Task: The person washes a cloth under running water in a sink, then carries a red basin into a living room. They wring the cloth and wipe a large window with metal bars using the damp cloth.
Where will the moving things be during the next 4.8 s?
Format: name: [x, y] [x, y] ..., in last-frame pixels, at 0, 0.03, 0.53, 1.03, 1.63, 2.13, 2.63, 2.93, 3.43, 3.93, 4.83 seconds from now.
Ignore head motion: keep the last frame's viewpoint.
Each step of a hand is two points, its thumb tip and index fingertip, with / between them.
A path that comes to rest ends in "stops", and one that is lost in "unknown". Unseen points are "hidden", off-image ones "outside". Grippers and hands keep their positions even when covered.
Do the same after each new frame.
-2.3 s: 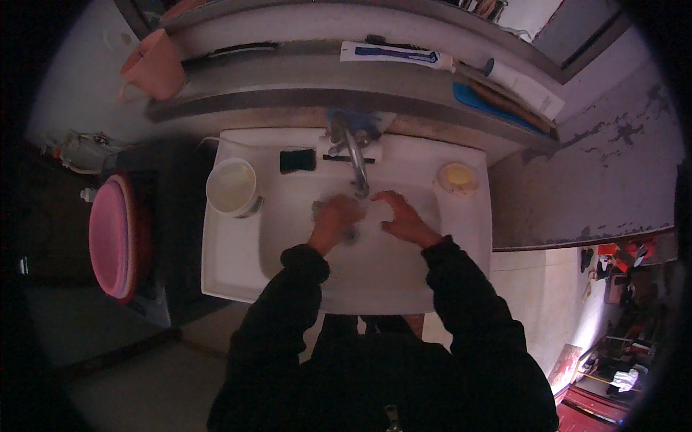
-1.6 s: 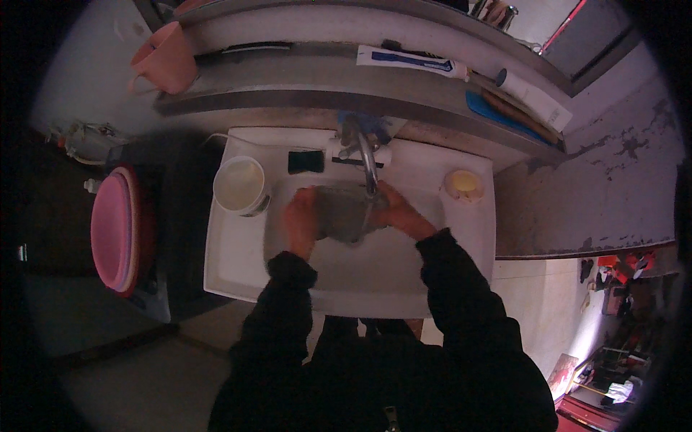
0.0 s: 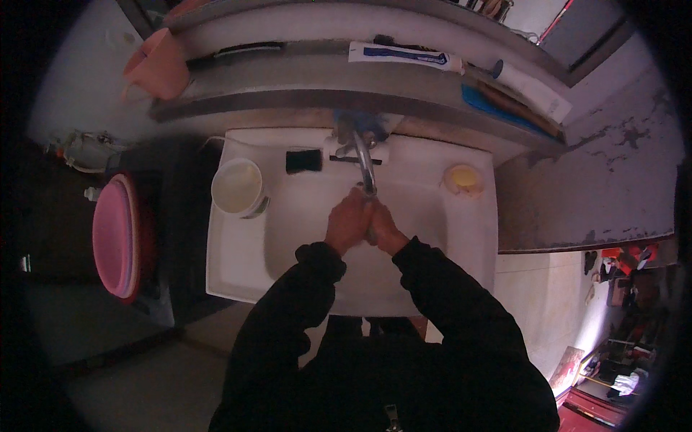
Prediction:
grey cloth: [369, 221] [369, 222] [364, 224] [381, 220] [371, 217] [369, 220] [376, 207] [365, 220] [366, 220] [386, 203] [366, 248]
left hand: [368, 202]/[364, 193] [368, 203]/[363, 193] [356, 210]/[357, 212] [374, 235]/[377, 216] [353, 206]/[354, 196] [378, 241]/[369, 216] [375, 208]/[371, 188] [354, 208]/[351, 191] [366, 207]/[362, 205] [349, 182]/[348, 156] [377, 229]/[384, 212]
right hand: [360, 204]/[352, 198] [359, 204]/[353, 201] [369, 226]/[367, 219] [380, 221]/[374, 207] [386, 218]/[382, 200] [384, 209]/[374, 197] [390, 201]/[372, 190] [356, 234]/[349, 220] [352, 237]/[350, 230] [380, 228]/[377, 216] [360, 258]/[353, 257]

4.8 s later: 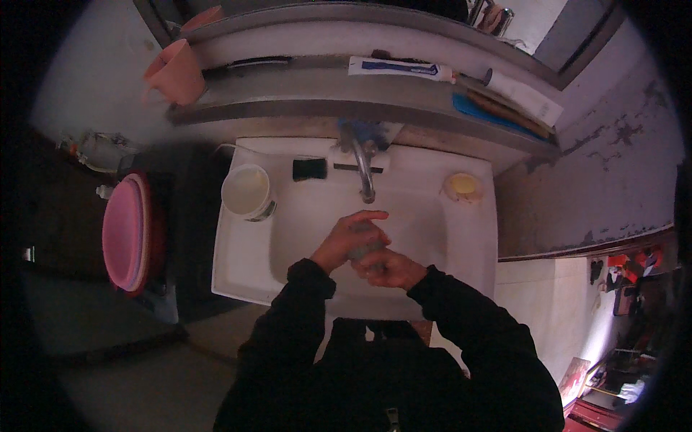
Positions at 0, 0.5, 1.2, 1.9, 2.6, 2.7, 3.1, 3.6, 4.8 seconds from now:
grey cloth: [367, 251] [359, 234] [343, 263] [357, 253] [417, 348] [414, 349] [402, 345] [399, 351] [447, 352]
red plastic basin: hidden hidden hidden [334, 291] [334, 291] [334, 291] [334, 291] [333, 293] [428, 334]
left hand: [377, 233]/[384, 217] [364, 219]/[355, 212] [362, 234]/[366, 229] [362, 257]/[360, 236] [403, 324]/[404, 320] [382, 316]/[384, 317] [311, 306]/[311, 297] [307, 285]/[305, 283] [359, 336]/[366, 324]
right hand: [361, 261]/[354, 260] [349, 253]/[351, 246] [337, 288]/[329, 273] [345, 273]/[355, 262] [448, 363]/[447, 351] [430, 354]/[432, 345] [412, 361]/[413, 350] [427, 361]/[421, 349] [473, 365]/[479, 343]

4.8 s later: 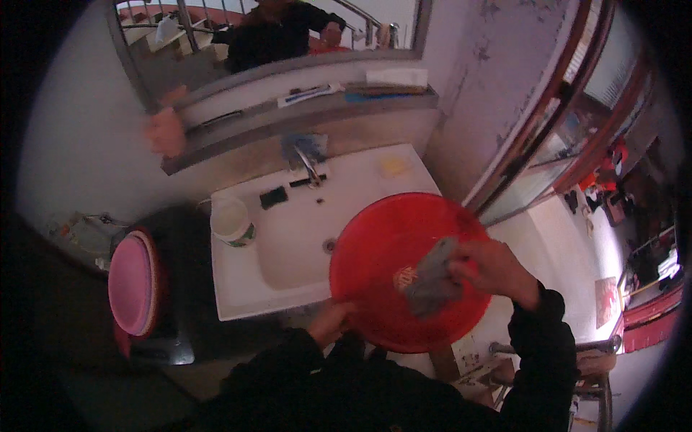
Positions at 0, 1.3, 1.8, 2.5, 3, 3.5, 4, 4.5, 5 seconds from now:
grey cloth: [434, 279] [356, 242] [365, 255] [315, 222] [330, 221] [318, 222] [341, 223] [328, 241] [337, 214]
red plastic basin: [410, 272] [338, 237] stops
left hand: [358, 308]/[361, 300] [297, 229]/[293, 225] [367, 245]/[369, 249] [302, 212]/[303, 210] [328, 215]/[330, 207] [322, 221]/[324, 204] [337, 214]/[335, 213] [323, 235]/[322, 231] [324, 214]/[327, 204]
right hand: [455, 266]/[450, 250] [322, 205]/[320, 211] [366, 208]/[362, 208] [328, 201]/[322, 197] [330, 211]/[322, 214] [328, 213]/[323, 213] [329, 222]/[321, 217] [326, 238]/[321, 241] [362, 188]/[358, 185]

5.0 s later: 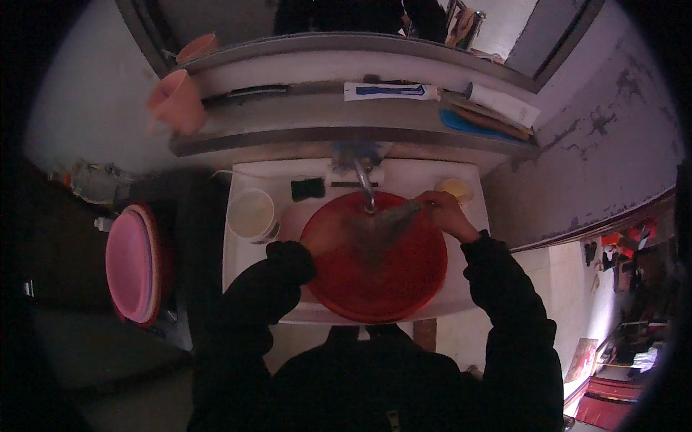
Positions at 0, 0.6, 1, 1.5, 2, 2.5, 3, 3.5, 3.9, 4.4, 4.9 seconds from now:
grey cloth: [378, 232] [355, 250] [378, 233] [356, 239] [378, 231] [373, 236] [374, 224] [354, 239] [358, 260] [383, 232] [372, 225]
left hand: [366, 235]/[371, 219] [341, 250]/[343, 243] [361, 240]/[365, 230] [353, 245]/[355, 232] [375, 239]/[378, 213] [376, 228]/[376, 218] [366, 227]/[371, 210] [346, 246]/[352, 238] [347, 243]/[350, 240] [381, 231]/[385, 223] [340, 219]/[340, 211]
right hand: [415, 211]/[411, 205] [355, 256]/[349, 248] [404, 235]/[396, 221] [350, 244]/[345, 238] [397, 220]/[379, 220] [363, 233]/[358, 218] [381, 217]/[374, 207] [362, 232]/[357, 229] [367, 251]/[359, 253] [367, 227]/[358, 214] [383, 216]/[374, 209]

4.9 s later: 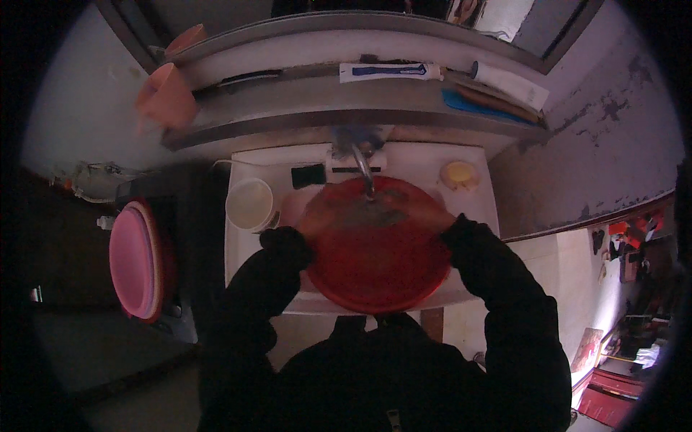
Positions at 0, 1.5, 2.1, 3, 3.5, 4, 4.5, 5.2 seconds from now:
grey cloth: [375, 212] [385, 215] [363, 229] [380, 218] [368, 213] [370, 238] [388, 228] [369, 236]
left hand: [342, 205]/[342, 197] [367, 218]/[369, 202] [353, 232]/[358, 221] [382, 221]/[384, 206] [359, 214]/[364, 201] [356, 226]/[362, 224] [382, 221]/[384, 208] [348, 224]/[350, 217]
right hand: [386, 202]/[377, 195] [398, 209]/[389, 197] [361, 231]/[357, 226] [371, 226]/[362, 209] [378, 210]/[372, 200] [390, 230]/[376, 227] [381, 209]/[369, 209] [368, 240]/[361, 234]

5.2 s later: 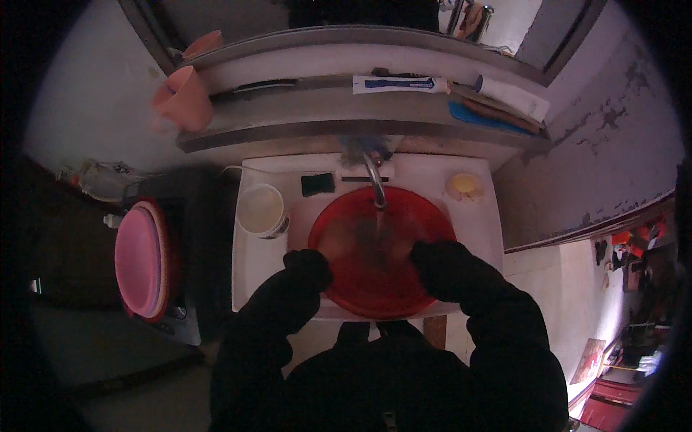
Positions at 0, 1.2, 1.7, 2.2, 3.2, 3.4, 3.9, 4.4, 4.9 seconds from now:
grey cloth: [375, 245] [368, 237] [381, 241] [382, 244] [398, 237] [403, 234] [383, 250] [383, 263] [386, 247]
left hand: [355, 233]/[357, 226] [354, 237]/[356, 228] [377, 243]/[383, 228] [380, 231]/[378, 221] [351, 180]/[343, 164] [354, 186]/[350, 173] [372, 236]/[383, 214] [380, 230]/[381, 227] [378, 237]/[390, 227]
right hand: [374, 249]/[367, 243] [369, 238]/[367, 231] [389, 242]/[380, 234] [390, 236]/[388, 225] [394, 255]/[386, 236] [403, 246]/[394, 230] [382, 263]/[371, 253] [364, 269]/[359, 262] [383, 256]/[376, 240]

